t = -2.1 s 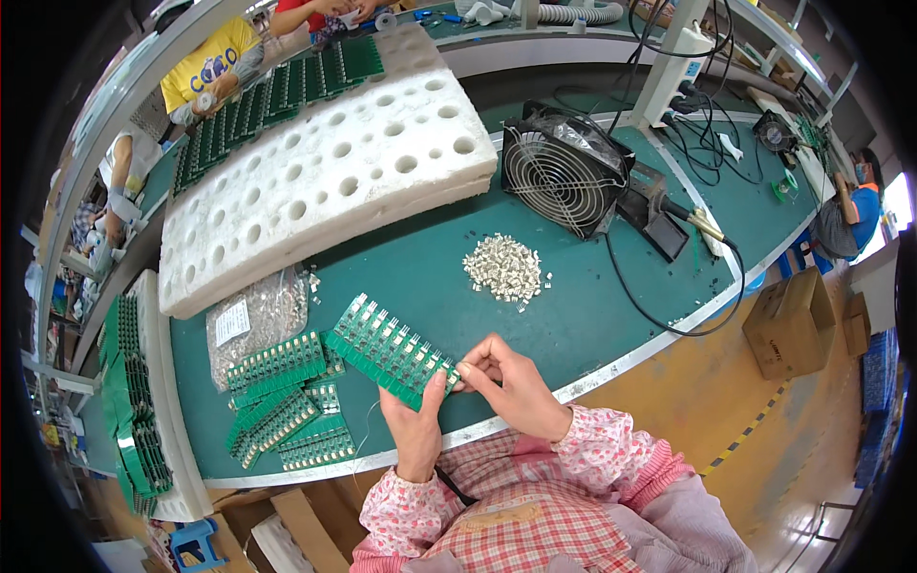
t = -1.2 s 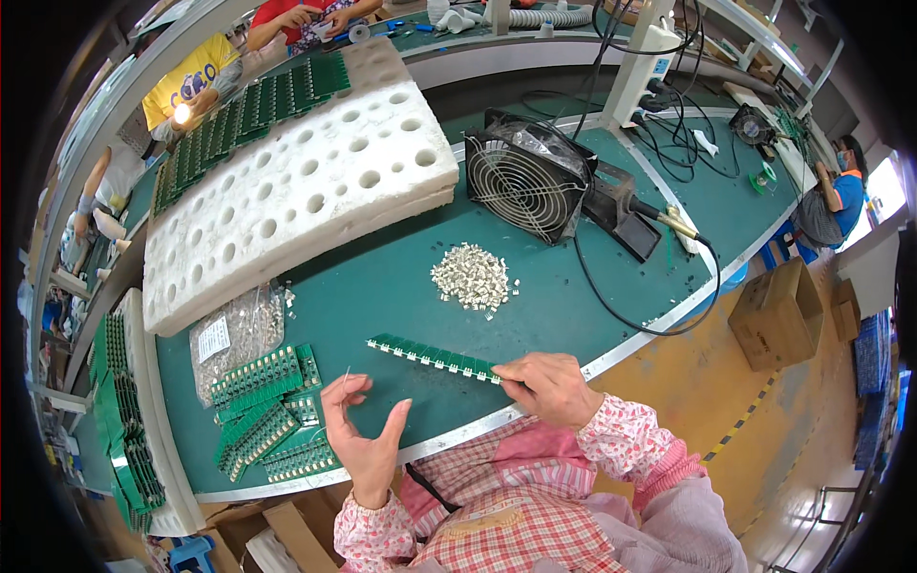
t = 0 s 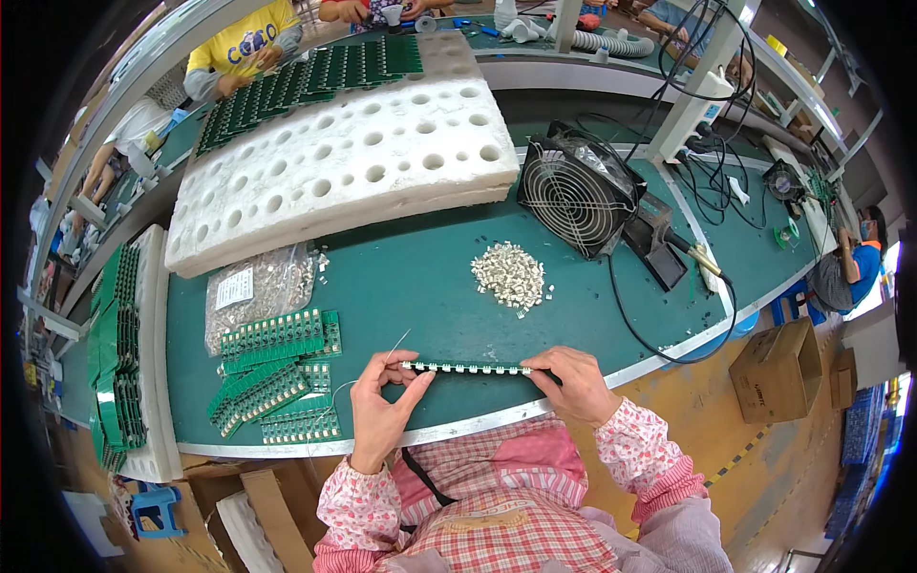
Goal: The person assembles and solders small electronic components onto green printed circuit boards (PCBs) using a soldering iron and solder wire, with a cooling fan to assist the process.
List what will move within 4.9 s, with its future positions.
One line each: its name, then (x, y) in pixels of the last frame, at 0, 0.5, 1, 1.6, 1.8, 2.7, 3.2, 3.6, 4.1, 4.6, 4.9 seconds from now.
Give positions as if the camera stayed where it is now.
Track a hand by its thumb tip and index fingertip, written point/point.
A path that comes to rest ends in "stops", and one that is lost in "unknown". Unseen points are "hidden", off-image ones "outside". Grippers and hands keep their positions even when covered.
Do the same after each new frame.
green circuit board panel: (467, 368) (469, 367) (475, 373) (477, 389) stops
soldering iron: (691, 249) (691, 249) (691, 249) (691, 249) (691, 249) (691, 249) (691, 249) (693, 346) (626, 405) stops
solder wire: (370, 374) (368, 385) (381, 397) (387, 440) (383, 461) (404, 419) (418, 396) (451, 422) (467, 428) stops
left hand: (425, 378)/(411, 356) (426, 383)/(416, 368) (424, 399)/(421, 382) (419, 435)/(434, 418) (419, 442)/(436, 421) (457, 431)/(446, 382) (478, 422)/(480, 369) (489, 416)/(479, 421) (514, 423)/(503, 431) stops
right hand: (529, 375)/(529, 366) (537, 367)/(534, 358) (544, 368)/(538, 361) (554, 385)/(532, 372) (553, 387)/(532, 371) (699, 283)/(687, 273) (708, 244)/(686, 237) (701, 334)/(687, 326) (612, 403)/(618, 394) (602, 405)/(609, 398) (600, 408)/(607, 400)

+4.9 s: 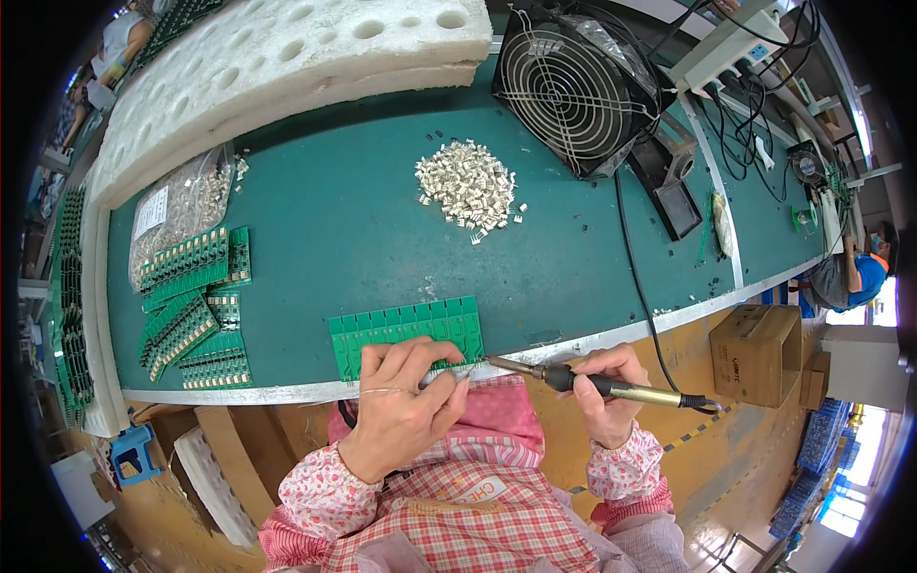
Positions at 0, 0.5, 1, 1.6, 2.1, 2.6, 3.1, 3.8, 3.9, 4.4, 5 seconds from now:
soldering iron: (596, 384) (600, 391) (583, 394) (591, 397) (573, 399) (570, 402) (566, 405) (493, 406) (499, 404) (559, 406) (551, 407)
solder wire: (397, 391) (387, 393) (389, 392) (379, 393) (379, 391) (379, 389) (383, 388) (369, 428) (357, 425) (350, 407) (352, 409)
left hand: (456, 385)/(438, 398) (444, 388)/(428, 402) (447, 386)/(430, 399) (436, 392)/(421, 404) (438, 387)/(421, 396) (439, 386)/(424, 394) (441, 385)/(429, 388) (434, 437)/(410, 435) (420, 429)/(394, 432) (410, 402)/(383, 424) (413, 403)/(386, 420)
right hand: (570, 379)/(581, 368) (578, 382)/(590, 371) (555, 388)/(569, 376) (568, 387)/(585, 374) (541, 390)/(556, 379) (537, 393)/(556, 382) (537, 394)/(555, 385) (487, 420)/(463, 416) (495, 412)/(473, 409) (537, 397)/(554, 380) (528, 398)/(546, 383)

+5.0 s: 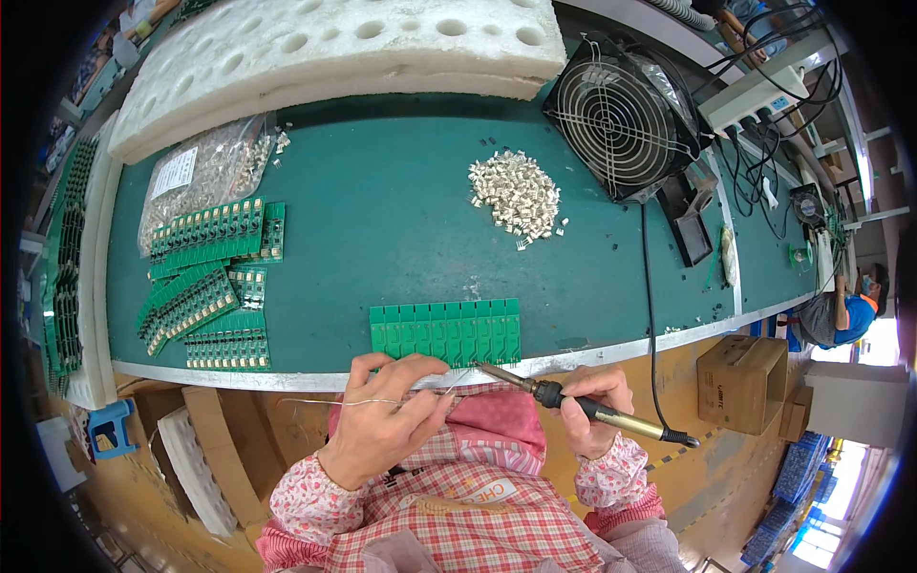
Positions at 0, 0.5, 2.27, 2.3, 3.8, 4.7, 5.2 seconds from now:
soldering iron: (583, 407) (592, 409) (561, 411) (561, 411) (547, 415) (545, 415) (535, 414)
solder wire: (381, 401) (369, 396) (362, 387) (361, 387) (354, 390) stops
left hand: (444, 399)/(417, 414) (435, 396)/(412, 410) (423, 397)/(397, 412) (423, 396)/(398, 412) (414, 397)/(388, 411) (398, 397)/(377, 414) (405, 391)/(383, 411)
right hand: (556, 399)/(572, 386) (564, 401)/(580, 389) (531, 403)/(551, 389) (530, 404)/(550, 390) (516, 408)/(534, 395) (518, 407)/(535, 392) (503, 409)/(523, 396)

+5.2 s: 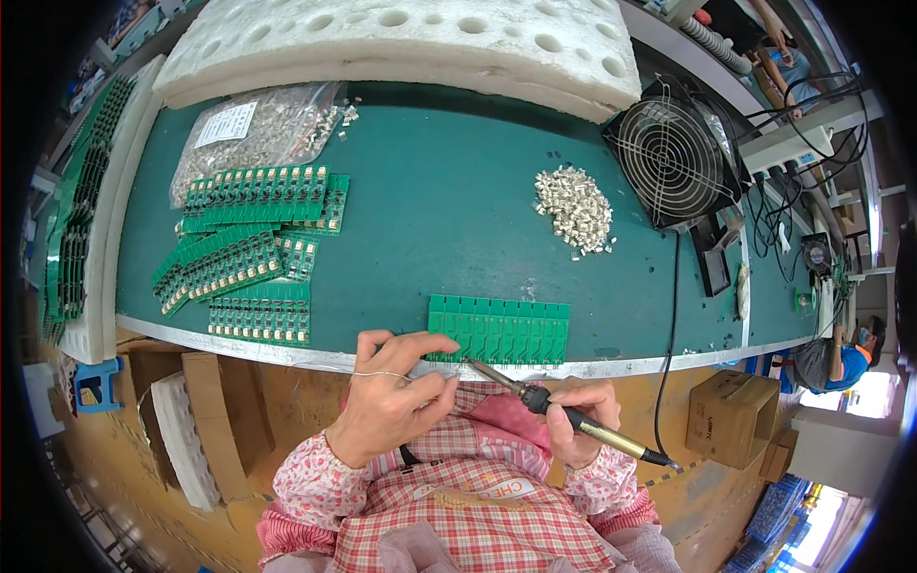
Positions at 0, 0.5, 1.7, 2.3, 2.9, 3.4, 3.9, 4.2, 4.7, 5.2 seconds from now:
green circuit board panel: (499, 329) (499, 329) (499, 329) (499, 329) (499, 329) (499, 329) (499, 329) (499, 329) (498, 327) (494, 297)
soldering iron: (570, 414) (570, 415) (557, 411) (566, 412) (547, 410) (545, 411) (549, 394) (511, 401) (576, 336) (600, 321)
solder wire: (390, 374) (381, 378) (371, 375) (372, 371) (374, 373) (372, 370) (365, 389) (389, 413) (378, 303) (356, 275)
left hand: (447, 381)/(424, 399) (434, 384)/(413, 399) (427, 382)/(408, 394) (427, 381)/(402, 398) (427, 377)/(405, 395) (425, 378)/(410, 390) (430, 394)/(413, 403) (448, 421)/(433, 423) (412, 330)/(433, 307) (411, 286)/(422, 273)
right hand: (541, 407)/(561, 396) (540, 407)/(559, 397) (526, 405)/(547, 394) (538, 404)/(555, 391) (516, 402)/(536, 391) (514, 404)/(535, 392) (522, 399)/(525, 381) (501, 413)/(484, 407) (570, 352)/(562, 329) (557, 320)/(587, 302)

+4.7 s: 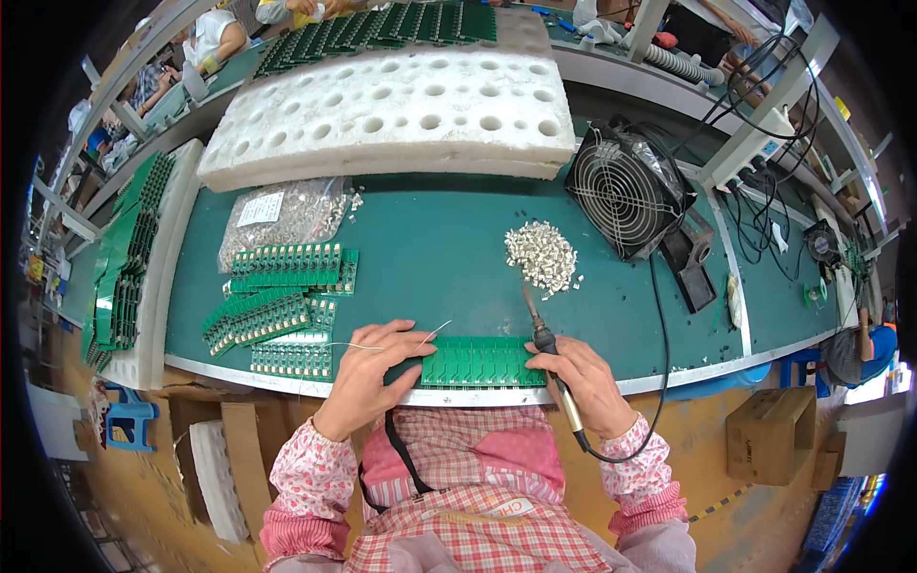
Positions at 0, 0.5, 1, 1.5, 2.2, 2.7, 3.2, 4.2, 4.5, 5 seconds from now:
green circuit board panel: (481, 362) (476, 337) (476, 342) (475, 342) (477, 350) stops
soldering iron: (553, 365) (571, 348) (570, 359) (569, 364) (511, 410) (560, 332) (551, 330) (548, 335) stops
solder wire: (384, 347) (366, 325) (368, 330) (370, 334) (361, 358) (378, 318) stops
left hand: (412, 369)/(427, 349) (409, 333)/(417, 323) unknown
right hand: (552, 381)/(536, 359) (533, 352)/(555, 333) (532, 360)/(552, 346) (532, 363)/(550, 349) (494, 415)/(486, 394) (539, 322)/(549, 316) (534, 322)/(542, 317) (528, 328)/(537, 323) (533, 325)/(541, 321) (525, 329)/(534, 322)

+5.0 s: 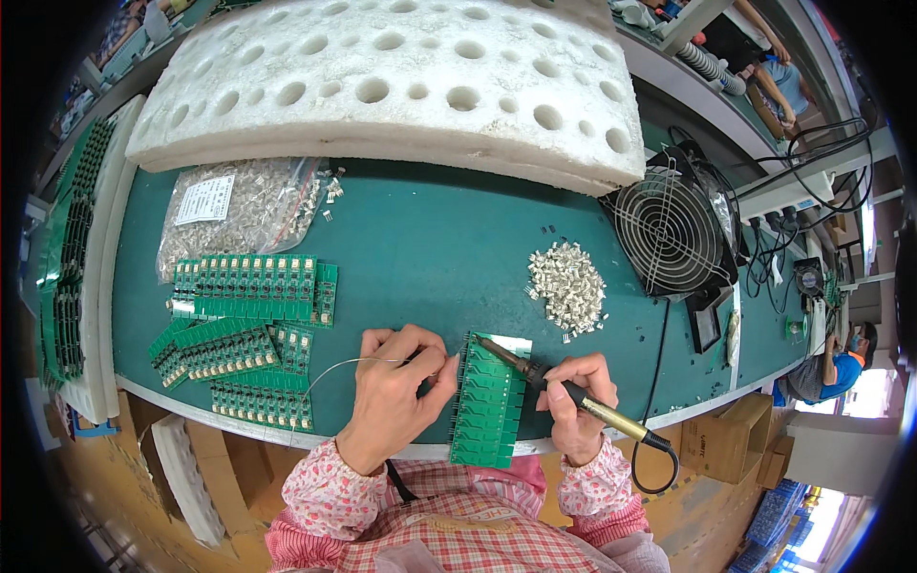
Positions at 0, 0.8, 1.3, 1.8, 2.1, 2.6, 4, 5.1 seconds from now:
soldering iron: (570, 391) (582, 397) (573, 400) (572, 402) (571, 400) (577, 397) (572, 414) (573, 412)
right hand: (547, 382)/(556, 371) (571, 384)/(572, 378) (557, 386)/(560, 383) (552, 389)/(556, 384) (551, 389)/(557, 383) (558, 385)/(561, 380) (555, 401)/(558, 395) (554, 402)/(557, 394)

